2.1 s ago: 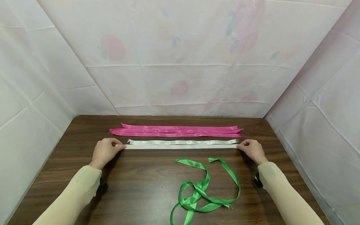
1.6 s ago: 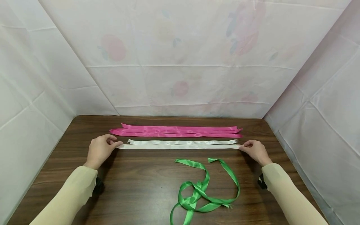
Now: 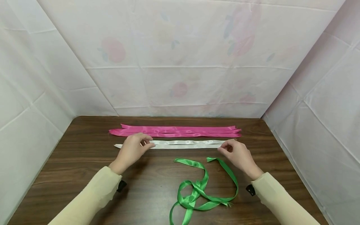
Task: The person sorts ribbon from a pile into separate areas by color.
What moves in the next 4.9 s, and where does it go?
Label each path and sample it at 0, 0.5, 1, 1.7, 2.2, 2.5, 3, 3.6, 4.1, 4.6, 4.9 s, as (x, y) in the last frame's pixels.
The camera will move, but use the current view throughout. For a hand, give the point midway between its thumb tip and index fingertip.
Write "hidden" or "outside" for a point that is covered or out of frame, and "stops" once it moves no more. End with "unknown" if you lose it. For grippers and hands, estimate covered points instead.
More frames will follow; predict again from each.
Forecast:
green satin ribbon: (190, 211) (190, 211) (190, 211) (190, 210) (190, 210) (190, 210) (190, 209) (195, 200) (206, 184) (220, 170) (223, 153)
left hand: (148, 144) (164, 150) (172, 154) (177, 159) (177, 161) (176, 160) (175, 154) (169, 146) (158, 144) (145, 142) (140, 143)
right hand: (216, 151) (205, 156) (202, 160) (197, 166) (198, 171) (199, 168) (201, 161) (205, 161) (211, 158) (219, 156) (223, 156)

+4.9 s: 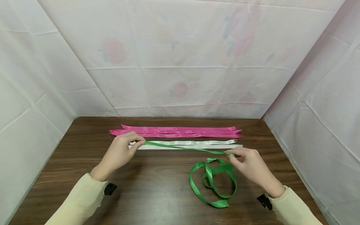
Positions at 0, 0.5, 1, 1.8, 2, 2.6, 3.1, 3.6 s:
green satin ribbon: (222, 153) (205, 151) (198, 148) (195, 153) (194, 156) (194, 164) (194, 164) (199, 162)
left hand: (140, 143) (127, 144) (120, 147) (120, 150) (120, 152) (125, 165) (151, 159) (195, 155)
right hand: (223, 156) (230, 155) (234, 155) (228, 156) (226, 158) (224, 158) (222, 158) (221, 157)

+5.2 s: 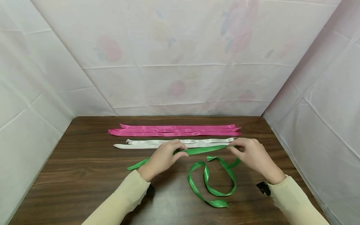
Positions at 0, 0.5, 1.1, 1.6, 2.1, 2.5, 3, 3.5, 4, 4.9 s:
green satin ribbon: (194, 151) (187, 149) (182, 148) (181, 148) (181, 149) (181, 150) (181, 153) stops
left hand: (184, 155) (167, 153) (142, 152) (125, 151) (116, 151) (115, 152) (115, 154) (115, 156) (114, 156) (119, 151)
right hand: (224, 150) (229, 147) (235, 146) (237, 146) (241, 146) (240, 148) (239, 152) (240, 154) (241, 154) (244, 152)

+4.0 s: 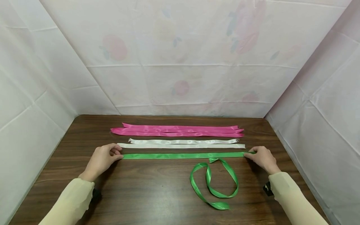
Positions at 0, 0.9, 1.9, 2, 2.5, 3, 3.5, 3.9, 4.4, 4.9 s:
green satin ribbon: (209, 178) (209, 178) (209, 178) (209, 178) (209, 178) (208, 178) (210, 179) (214, 178) (209, 165) (208, 162)
left hand: (116, 155) (122, 150) (166, 157) (171, 159) (186, 166) (190, 171) (190, 172) (189, 167) (186, 164) (178, 159)
right hand: (243, 156) (247, 153) (231, 152) (226, 153) (205, 160) (199, 168) (201, 169) (204, 167) (206, 167) (210, 165)

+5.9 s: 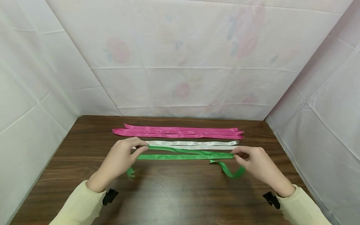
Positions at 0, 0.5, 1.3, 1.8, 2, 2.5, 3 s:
green satin ribbon: (200, 153) (195, 151) (190, 153) (187, 160) (186, 161) stops
left hand: (143, 149) (124, 150) (111, 153) (109, 160) stops
right hand: (229, 156) (241, 153) (252, 154) (253, 159) (252, 161) stops

